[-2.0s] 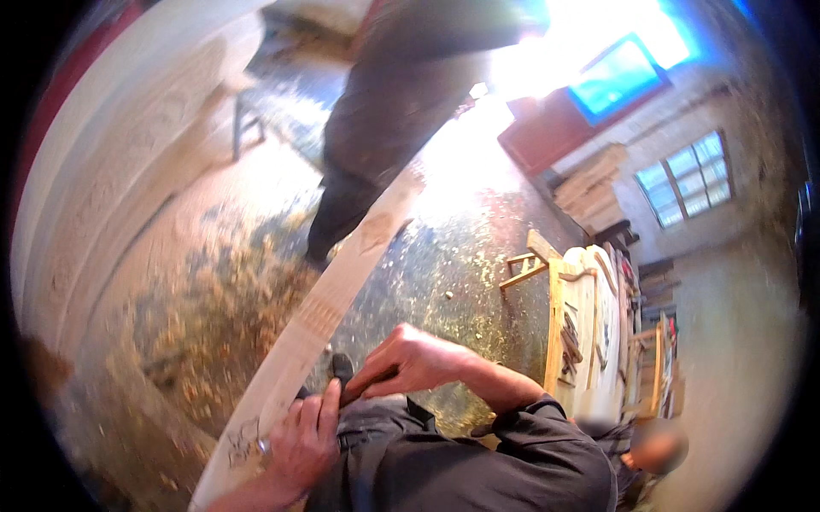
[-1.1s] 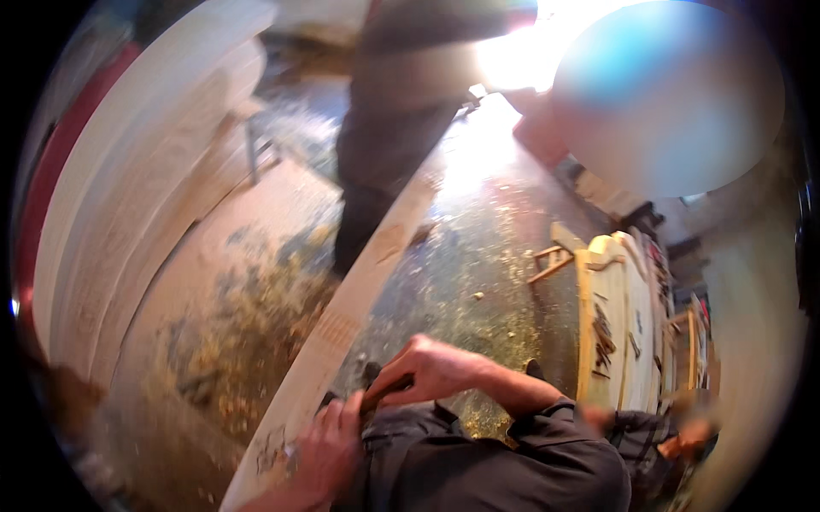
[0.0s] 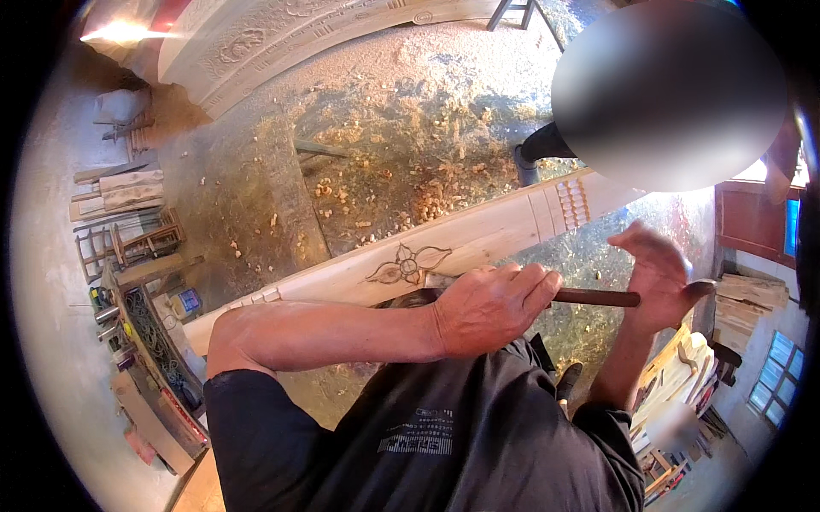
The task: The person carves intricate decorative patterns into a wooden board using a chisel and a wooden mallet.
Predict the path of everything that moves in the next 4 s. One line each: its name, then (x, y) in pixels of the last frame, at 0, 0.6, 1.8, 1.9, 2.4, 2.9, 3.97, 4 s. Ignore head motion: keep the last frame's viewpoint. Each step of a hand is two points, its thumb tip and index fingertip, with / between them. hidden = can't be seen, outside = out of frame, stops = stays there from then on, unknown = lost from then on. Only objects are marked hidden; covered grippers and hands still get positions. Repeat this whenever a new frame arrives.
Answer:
flat chisel with dark wooden handle: (536, 293) (536, 284) (528, 306) (528, 305) (526, 296) (522, 308) (544, 253) (543, 260)
left hand: (530, 305)/(555, 274) (526, 301)/(550, 266) (524, 318)/(551, 283) (524, 318)/(547, 282) (525, 309)/(546, 274) (521, 316)/(553, 288) (428, 302)/(420, 272) (429, 303)/(422, 273)
right hand: (720, 293)/(659, 236) (718, 298)/(662, 232) (691, 297)/(624, 266) (690, 293)/(620, 262) (704, 280)/(637, 241) (589, 317)/(575, 291) (576, 305)/(572, 299) (574, 309)/(571, 302)

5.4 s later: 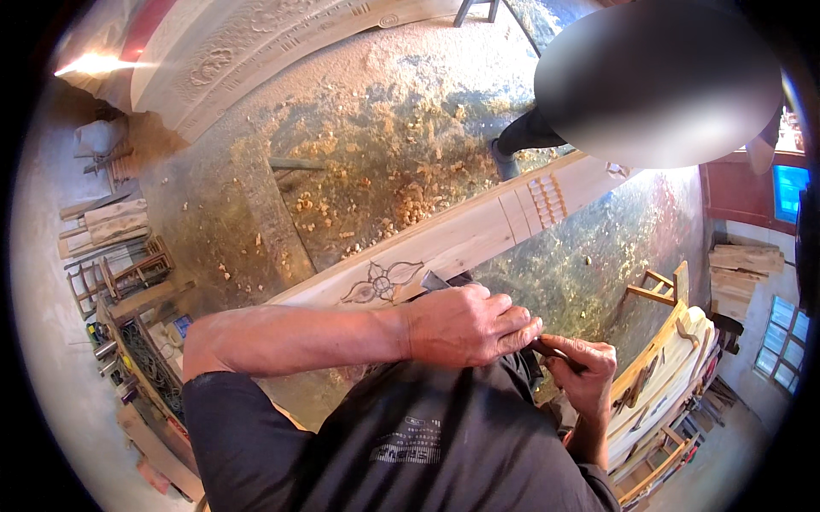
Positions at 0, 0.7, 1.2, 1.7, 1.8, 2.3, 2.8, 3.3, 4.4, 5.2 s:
flat chisel with dark wooden handle: (502, 320) (503, 313) (507, 313) (519, 314) (518, 311) (512, 324) (503, 337) (502, 338) (516, 324) (501, 333)
left hand: (500, 345)/(536, 321) (502, 335)/(537, 309) (504, 329)/(542, 301) (505, 325)/(542, 294) (506, 324)/(542, 293) (505, 338)/(529, 311) (504, 358)/(517, 328) (500, 355)/(522, 323) (504, 333)/(538, 307) (502, 351)/(514, 323)
right hand: (551, 358)/(546, 332) (554, 347)/(550, 322) (562, 339)/(555, 317) (669, 334)/(606, 283) (694, 332)/(637, 276) (701, 366)/(667, 307) (662, 415)/(633, 339) (559, 381)/(574, 342) (611, 366)/(599, 317) (576, 374)/(563, 330)

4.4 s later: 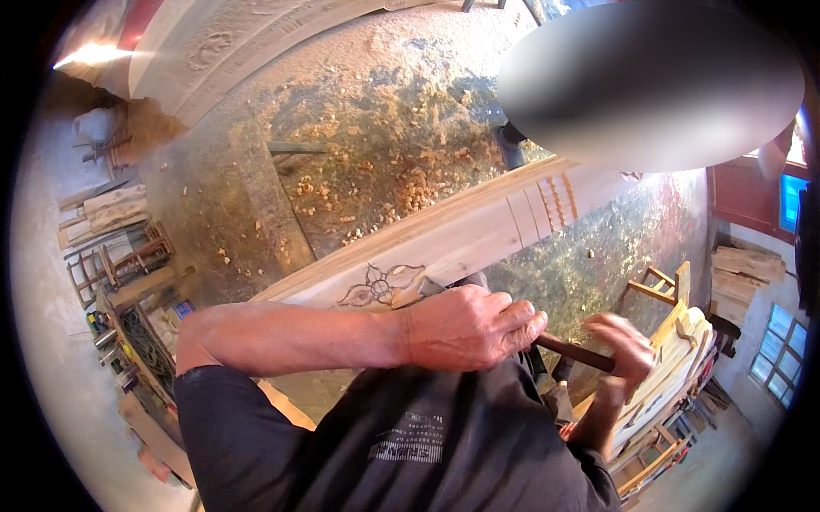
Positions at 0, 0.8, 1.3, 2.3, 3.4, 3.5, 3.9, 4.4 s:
flat chisel with dark wooden handle: (519, 330) (504, 339) (500, 343) (485, 352) (546, 294) (553, 289) (514, 335) (506, 330)
left hand: (506, 339)/(543, 314) (504, 356)/(518, 329) (504, 365)/(523, 334) (501, 382)/(495, 355) (488, 341)/(514, 315) (454, 335)/(468, 307) (506, 367)/(540, 351) (503, 347)/(537, 326)
right hand: (613, 380)/(604, 327) (577, 386)/(567, 337) (537, 380)/(540, 358) (588, 430)/(566, 363) (548, 356)/(558, 339) (557, 351)/(565, 334) (542, 370)/(546, 339) (544, 366)/(547, 341)

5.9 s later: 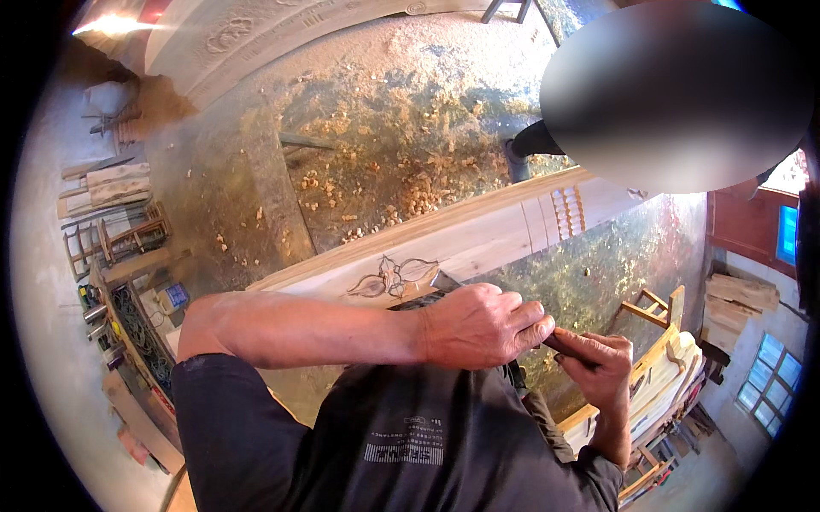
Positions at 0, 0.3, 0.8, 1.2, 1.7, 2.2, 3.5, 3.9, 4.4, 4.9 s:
flat chisel with dark wooden handle: (519, 320) (517, 324) (498, 348) (484, 354) (469, 350) (462, 354) (475, 359) (462, 365) (450, 365) (450, 365)
left hand: (518, 341)/(548, 317) (522, 349)/(537, 323) (509, 365)/(531, 344) (487, 376)/(518, 360) (390, 350)/(403, 326) (466, 373)/(501, 363) (470, 381)/(482, 360) (467, 392)/(461, 364) (447, 402)/(451, 374) (449, 408)/(446, 373)
right hand: (563, 356)/(559, 327) (556, 359)/(554, 332) (536, 381)/(539, 360) (509, 396)/(519, 374) (482, 414)/(497, 392) (480, 406)/(491, 384) (569, 453)/(538, 385) (561, 469)/(534, 398) (454, 426)/(478, 406) (460, 426)/(468, 404)

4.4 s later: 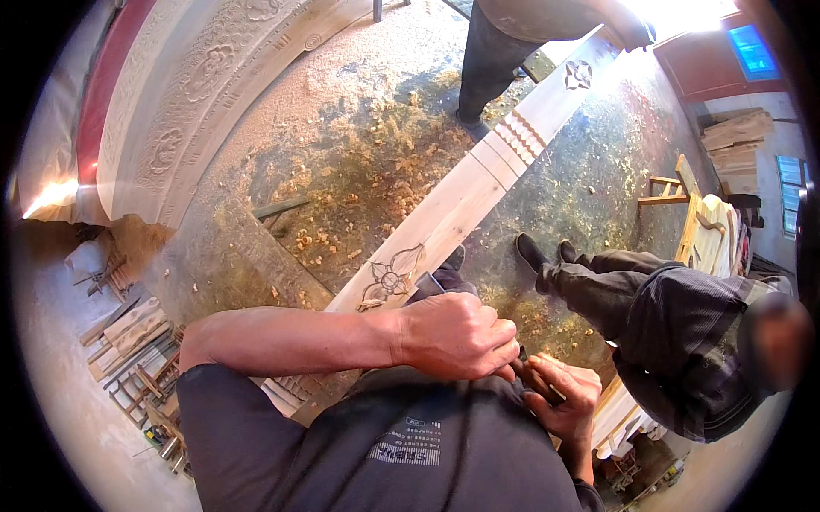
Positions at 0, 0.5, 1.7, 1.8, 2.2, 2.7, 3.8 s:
flat chisel with dark wooden handle: (489, 335) (489, 335) (485, 346) (486, 341) (495, 336) (491, 330) (517, 331)
left hand: (502, 371)/(492, 343) (507, 376)/(487, 345) (501, 386)/(485, 355) (504, 383)/(489, 352) (509, 369)/(511, 339) (504, 363)/(505, 337) (477, 343)/(501, 322)
right hand: (523, 391)/(535, 361) (530, 389)/(524, 363) (518, 394)/(518, 370) (522, 392)/(521, 368) (535, 386)/(535, 360) (539, 378)/(534, 353) (558, 362)/(559, 335)

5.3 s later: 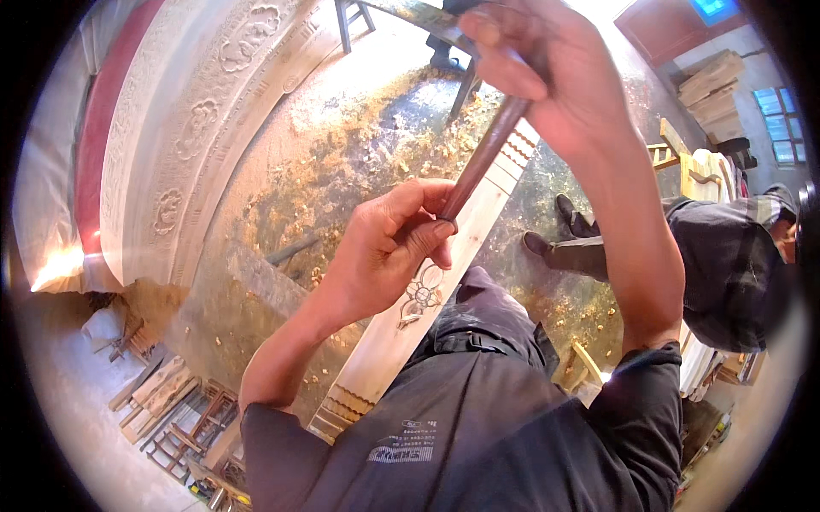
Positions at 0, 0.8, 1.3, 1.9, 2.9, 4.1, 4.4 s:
flat chisel with dark wooden handle: (465, 183) (415, 156) (415, 160) (408, 162) (415, 155) (430, 154) (419, 148)
left hand: (449, 227)/(461, 194) (418, 180)/(432, 158) (419, 172)/(428, 155) (412, 160)/(420, 149) (432, 122)/(442, 144) (440, 125)/(450, 147) (434, 123)/(449, 147)
right hand: outside outside/(344, 31) (371, 4)/(353, 35) (361, 14)/(345, 45) (324, 3)/(339, 80) outside/(356, 22) outside/(347, 37)

